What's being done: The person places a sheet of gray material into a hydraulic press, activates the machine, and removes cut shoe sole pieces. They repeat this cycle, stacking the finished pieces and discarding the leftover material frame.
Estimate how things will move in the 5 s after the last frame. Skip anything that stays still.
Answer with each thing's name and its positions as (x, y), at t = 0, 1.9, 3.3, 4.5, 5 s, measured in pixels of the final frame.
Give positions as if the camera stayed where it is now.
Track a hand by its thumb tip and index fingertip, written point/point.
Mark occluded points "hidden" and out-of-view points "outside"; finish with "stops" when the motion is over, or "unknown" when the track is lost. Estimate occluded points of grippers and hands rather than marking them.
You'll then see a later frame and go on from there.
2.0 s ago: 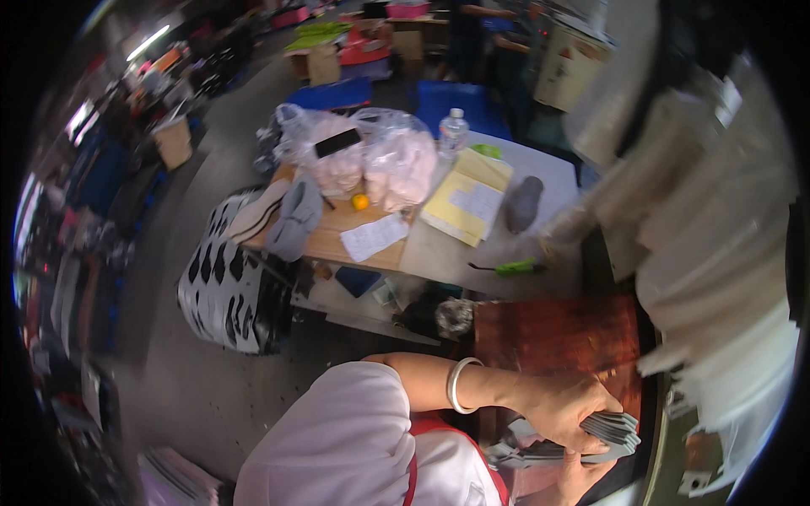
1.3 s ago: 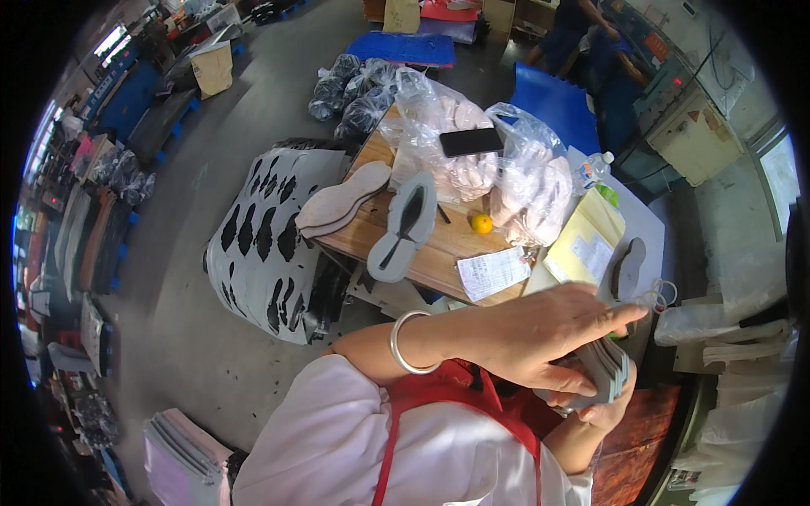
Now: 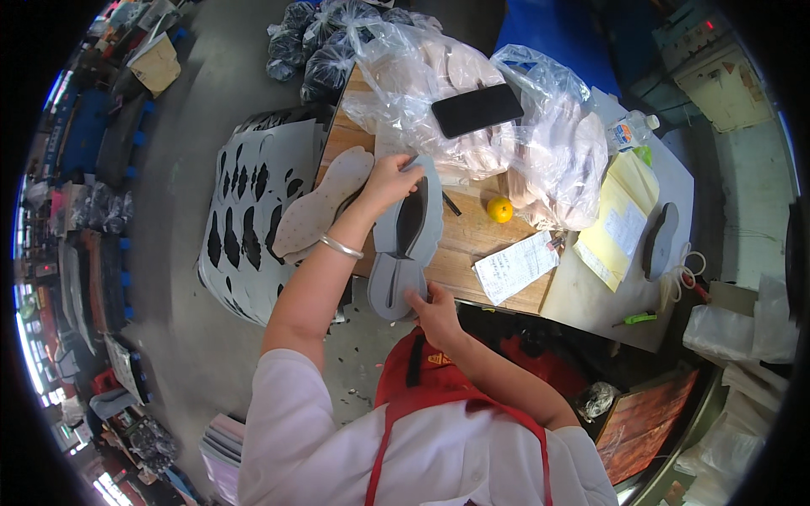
stack of gray cut sole pieces: (405, 237) (429, 265) (421, 290) hidden hidden
left hand: (425, 171)/(423, 169) (416, 202)/(411, 194) (462, 383)/(472, 380) outside (721, 470)/(728, 469)
right hand: (407, 293)/(406, 289) (426, 342)/(434, 305) (405, 420)/(423, 406) (460, 487)/(461, 485) outside

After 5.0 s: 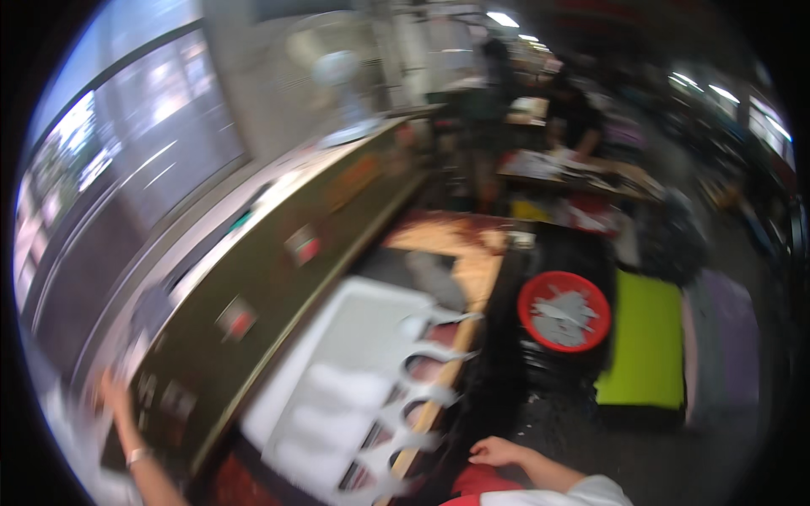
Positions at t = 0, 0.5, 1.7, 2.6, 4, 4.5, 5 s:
clear snack pouch with green corners: hidden hidden (421, 401) (414, 425) (382, 429) hidden hidden
left hand: (116, 374)/(107, 364) (140, 355)/(128, 346) (389, 387)/(398, 388) (369, 412)/(386, 413) (343, 440)/(331, 428) (392, 444)/(391, 443) (405, 456)/(401, 448)
right hand: (467, 461)/(470, 452) (459, 387)/(462, 383) (430, 391)/(426, 392) (408, 388)/(405, 398) (411, 412)/(408, 413) (398, 437)/(395, 433) (399, 440)/(405, 435)

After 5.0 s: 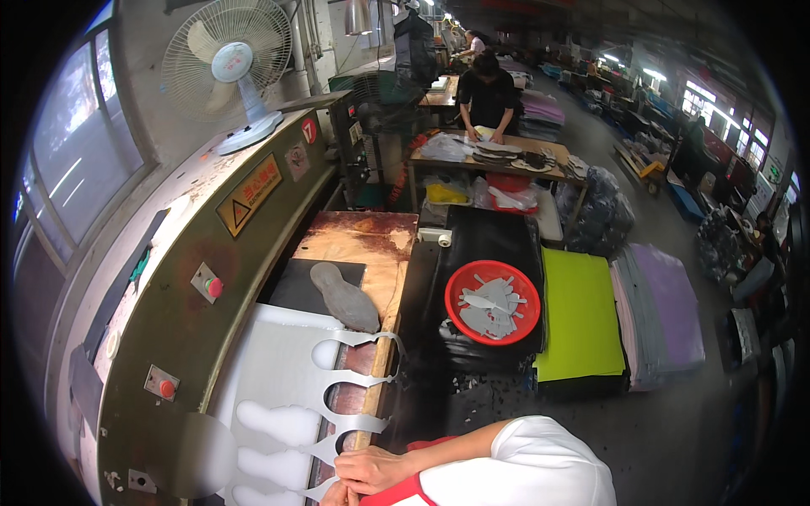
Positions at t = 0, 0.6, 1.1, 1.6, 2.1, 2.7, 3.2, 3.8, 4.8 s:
clear snack pouch with green corners: hidden hidden (349, 475) (328, 499) (328, 499) (343, 492) (341, 480) (331, 473) (401, 356)
left hand: (357, 488)/(351, 481) (352, 486)/(347, 482) (343, 501)/(334, 496) outside outside outside unknown
right hand: (347, 481)/(351, 476) (333, 468)/(344, 467) (339, 429)/(339, 440) (346, 505)/(325, 496) (354, 495)/(348, 493) (352, 494)/(340, 494) (349, 490)/(339, 486) (338, 481)/(321, 471) (400, 372)/(394, 359)

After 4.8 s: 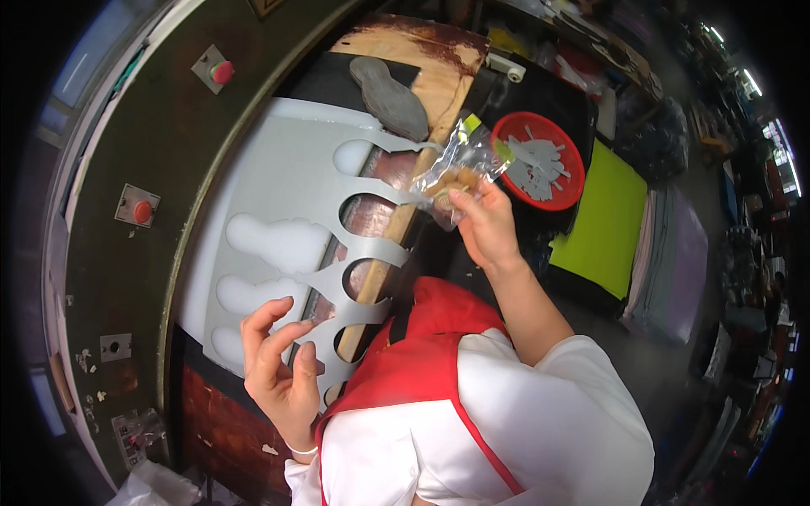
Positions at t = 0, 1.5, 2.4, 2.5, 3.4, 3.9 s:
clear snack pouch with green corners: (459, 173) (569, 146) (591, 112) (595, 107) (589, 80) (586, 72)
left hand: (311, 342)/(308, 329) (306, 314)/(305, 298) (298, 299)/(300, 284) (297, 300)/(299, 285) (404, 165)/(408, 159) (444, 134)/(444, 130)
right hand: (452, 193)/(448, 175) (556, 167)/(565, 145) (586, 127)/(588, 120) (592, 120)/(594, 114) (588, 84)/(587, 82) (590, 76)/(585, 75)

